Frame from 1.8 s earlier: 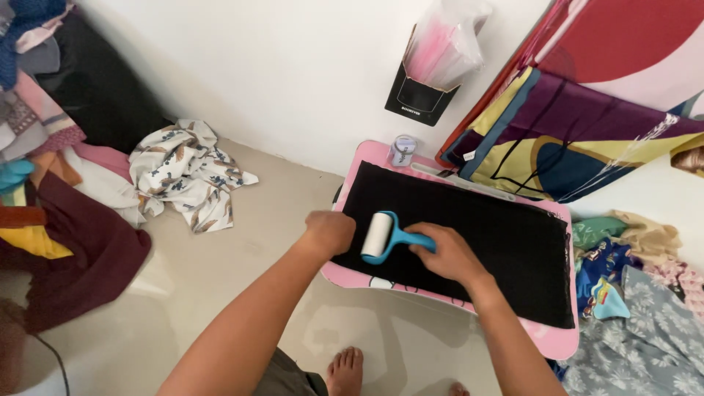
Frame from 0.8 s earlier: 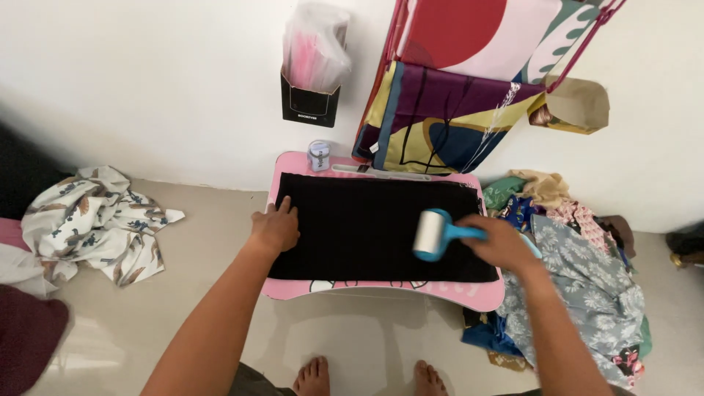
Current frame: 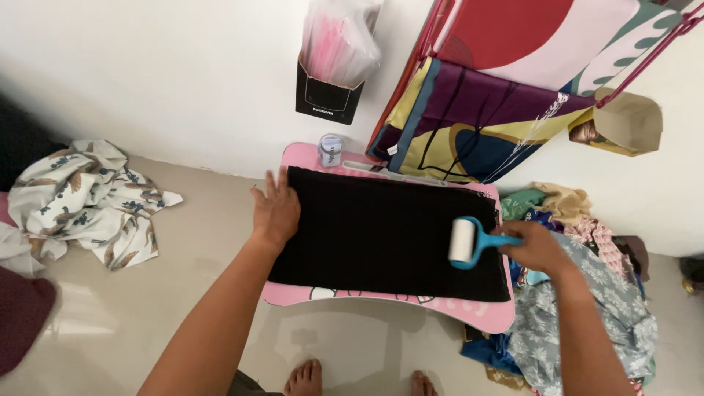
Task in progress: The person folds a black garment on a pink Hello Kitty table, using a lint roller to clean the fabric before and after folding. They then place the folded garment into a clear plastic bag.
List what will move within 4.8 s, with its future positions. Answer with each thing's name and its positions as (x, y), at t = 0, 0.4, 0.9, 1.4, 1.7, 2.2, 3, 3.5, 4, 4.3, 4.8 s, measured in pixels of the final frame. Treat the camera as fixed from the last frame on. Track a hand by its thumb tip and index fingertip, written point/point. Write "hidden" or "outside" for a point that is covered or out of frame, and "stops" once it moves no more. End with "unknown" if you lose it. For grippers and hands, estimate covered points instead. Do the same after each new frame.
blue lint roller: (480, 241) (368, 207) (516, 235) (502, 281) (505, 283) (666, 146) (630, 146) stops
black garment: (387, 235) (387, 235) (387, 235) (387, 235) (387, 235) (387, 235) (387, 235) (401, 239) (410, 237) (419, 234) (431, 238)
left hand: (289, 206)/(287, 188) (297, 225)/(285, 198) (295, 221)/(288, 192) (288, 242)/(287, 227) (291, 252)/(288, 223) (288, 251)/(287, 219) (293, 246)/(268, 220) (294, 246)/(281, 243) (326, 261)/(325, 247) (385, 291)/(391, 275) (447, 319)/(436, 277)
right hand: (498, 249)/(493, 235) (384, 212)/(376, 198) (537, 246)/(533, 230) (519, 296)/(515, 278) (512, 301)/(515, 297) (653, 172)/(663, 168) (541, 247)/(584, 241) (311, 259)/(325, 230) (304, 216)/(307, 179) (347, 204)/(334, 175) (425, 208)/(418, 189)

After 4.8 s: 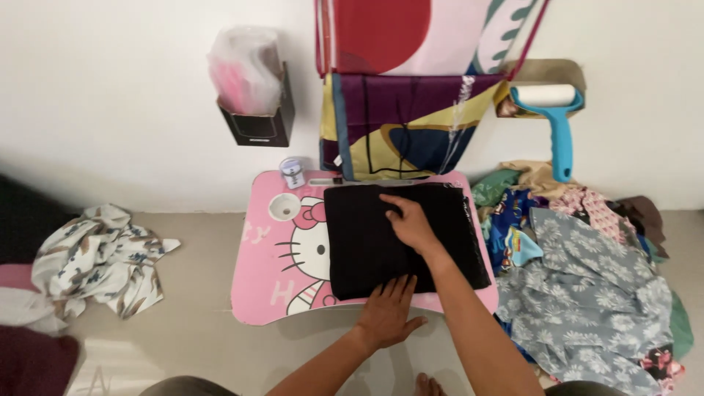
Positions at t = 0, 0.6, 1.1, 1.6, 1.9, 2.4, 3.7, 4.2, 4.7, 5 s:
black garment: (398, 240) (414, 241) (403, 239) stops
left hand: (427, 316)/(413, 277) (419, 304)/(396, 297) (389, 305)/(365, 290) (391, 303)/(367, 292) (401, 310)/(404, 293) (457, 295)/(451, 264) (455, 304)/(441, 272) (413, 290)/(395, 259) (421, 293)/(391, 261) (423, 297)/(394, 261)
right hand: (389, 212)/(379, 195) (452, 238)/(448, 218) (436, 239)/(437, 220) (445, 234)/(446, 214) (446, 234)/(446, 217) (448, 229)/(446, 213) (434, 224)/(439, 203) (435, 232)/(444, 210) (415, 240)/(432, 221) (420, 241)/(435, 218)

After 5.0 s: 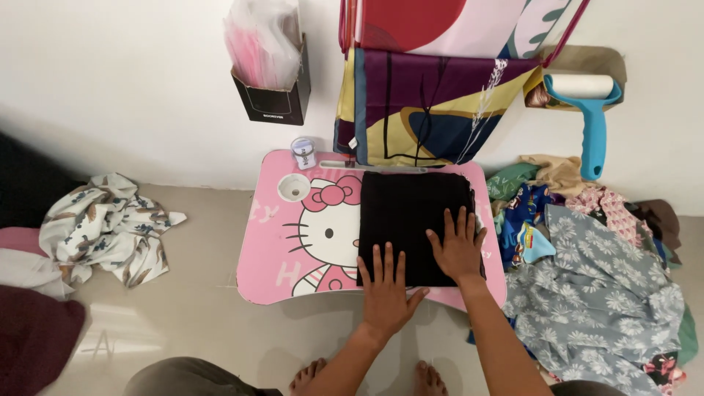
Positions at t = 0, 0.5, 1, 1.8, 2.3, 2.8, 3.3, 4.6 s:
blue lint roller: (588, 106) (588, 106) (588, 106) (422, 249) (378, 194) (402, 262) (398, 199) (445, 192)
left hand: (429, 288)/(402, 250) (432, 290)/(402, 249) (428, 298)/(401, 253) (379, 332)/(386, 285) (369, 334)/(393, 289) (388, 319)/(404, 289) (395, 322)/(412, 282) (407, 335)/(434, 290)
right hand: (430, 231)/(446, 209) (439, 235)/(453, 211) (574, 206)/(571, 202) (425, 284)/(434, 251) (377, 207)/(382, 193) (406, 287)/(411, 261) (401, 216)/(404, 196) (447, 211)/(452, 193)

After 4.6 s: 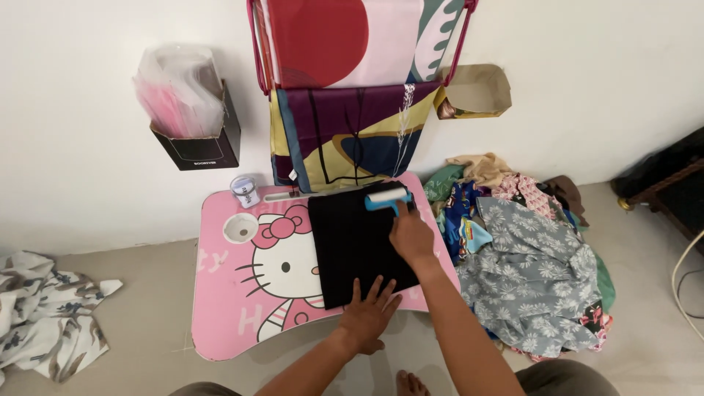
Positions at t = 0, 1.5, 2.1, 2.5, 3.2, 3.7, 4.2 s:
blue lint roller: (391, 202) (391, 236) (375, 210) (348, 215) (399, 231) (422, 257) (369, 247)
black garment: (366, 243) (357, 254) (357, 254) stops
left hand: (383, 347)/(400, 296) (345, 299)/(327, 261) (347, 301)/(328, 263) (348, 301)/(319, 260) (349, 307)/(336, 261) (348, 306)/(332, 260) (362, 351)/(364, 298)
right hand: (396, 219)/(397, 202) (404, 260)/(400, 239) (388, 232)/(384, 211) (359, 237)/(356, 219) (402, 256)/(406, 237) (432, 286)/(433, 265) (381, 276)/(380, 251)

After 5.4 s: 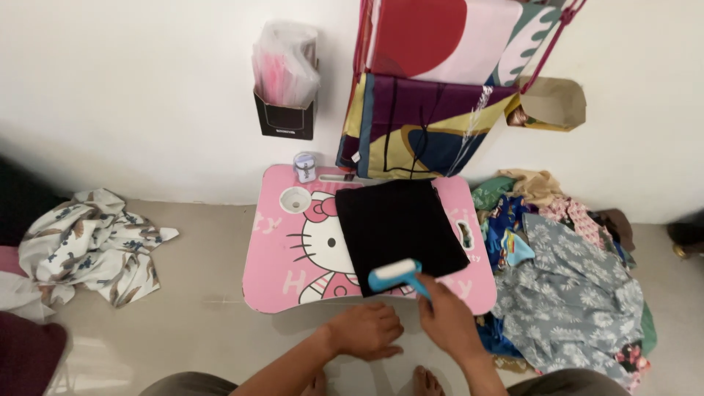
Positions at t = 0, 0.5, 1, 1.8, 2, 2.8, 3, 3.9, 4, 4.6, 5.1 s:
blue lint roller: (401, 278) (379, 213) (412, 235) (436, 235) (423, 193) (467, 255) (459, 255) (564, 137) (580, 110) (561, 122) (561, 122)
left hand: (405, 350)/(391, 334) (390, 325)/(399, 288) (398, 323)/(406, 289) (397, 317)/(408, 280) (394, 318)/(406, 280) (393, 322)/(410, 285) (392, 324)/(409, 286) (398, 322)/(413, 283) (389, 318)/(414, 283) (386, 282)/(395, 265) (353, 299)/(381, 287)
right hand: (423, 298)/(416, 273) (392, 233)/(389, 214) (421, 252)/(420, 234) (446, 252)/(443, 237) (433, 211)/(433, 196) (482, 280)/(481, 257) (470, 280)/(470, 257) (555, 171)/(558, 163) (569, 142)/(580, 128) (556, 140)/(592, 122) (436, 328)/(422, 262)

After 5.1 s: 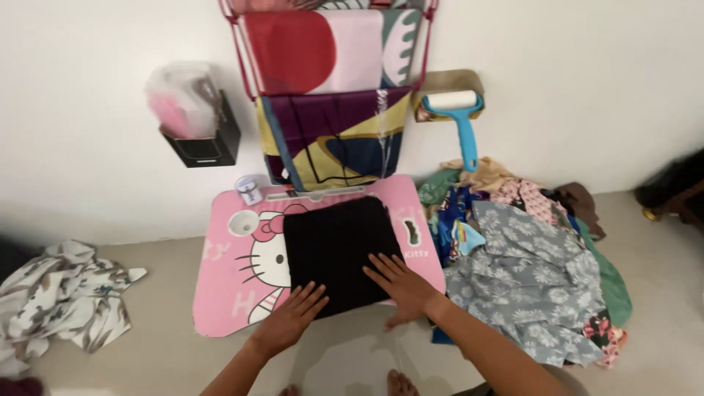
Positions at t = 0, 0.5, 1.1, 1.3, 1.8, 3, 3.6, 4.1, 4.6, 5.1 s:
left hand: (303, 314)/(328, 298) (295, 303)/(306, 293) (287, 251)/(289, 250) (290, 239)/(287, 237) (287, 247)/(281, 239) (302, 250)/(303, 234) (293, 253)/(296, 240) (279, 280)/(288, 264) (289, 277)/(288, 268) (290, 279)/(285, 277)
right hand: (383, 331)/(363, 268) (391, 288)/(379, 284) (372, 253)/(375, 246) (378, 238)/(381, 238) (380, 237)/(387, 232) (364, 239)/(359, 224) (370, 243)/(367, 232) (382, 265)/(374, 252) (373, 275)/(379, 253) (376, 261)/(370, 250)

